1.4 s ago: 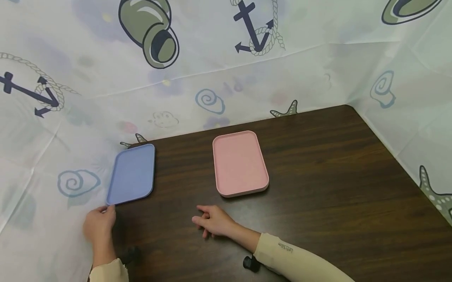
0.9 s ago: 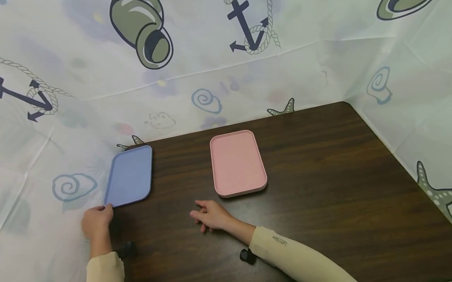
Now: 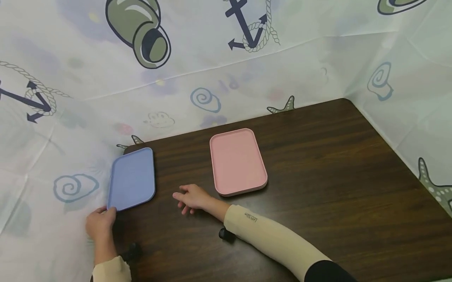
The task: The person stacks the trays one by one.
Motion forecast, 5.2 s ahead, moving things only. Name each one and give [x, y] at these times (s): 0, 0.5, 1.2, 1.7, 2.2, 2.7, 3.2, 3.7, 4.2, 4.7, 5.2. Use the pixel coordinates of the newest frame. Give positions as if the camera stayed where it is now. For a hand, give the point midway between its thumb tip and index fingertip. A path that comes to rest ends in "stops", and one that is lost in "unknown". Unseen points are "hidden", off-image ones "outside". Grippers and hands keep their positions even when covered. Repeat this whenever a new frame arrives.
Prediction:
blue plastic tray: [132, 179] [141, 182] [158, 188] [157, 192] [152, 190] [149, 187] [150, 179] [158, 168] [173, 159] [189, 155] [202, 153]
left hand: [104, 209] [121, 212] [143, 220] [144, 225] [142, 226] [140, 228] [143, 223] [148, 213] [160, 203] [170, 195] [181, 190]
right hand: [171, 191] [174, 190] [179, 186] [179, 189] [177, 186] [178, 182] [182, 177] [192, 170] [207, 167] [220, 168] [230, 168]

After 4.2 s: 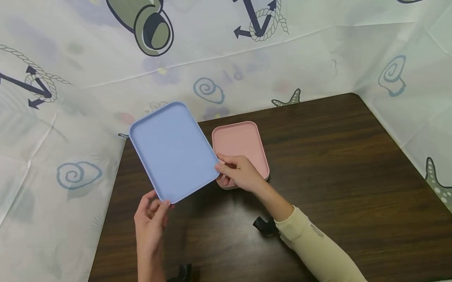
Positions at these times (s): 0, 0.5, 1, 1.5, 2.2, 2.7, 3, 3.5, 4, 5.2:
blue plastic tray: [175, 152] [191, 148] [205, 147] [216, 147] [227, 149] [233, 149] [236, 149] [238, 151] stops
left hand: [161, 196] [172, 188] [183, 183] [191, 180] [202, 179] [206, 177] [208, 177] [210, 176] stops
right hand: [209, 161] [222, 162] [233, 163] [240, 163] [250, 164] [254, 164] [256, 164] [257, 164] stops

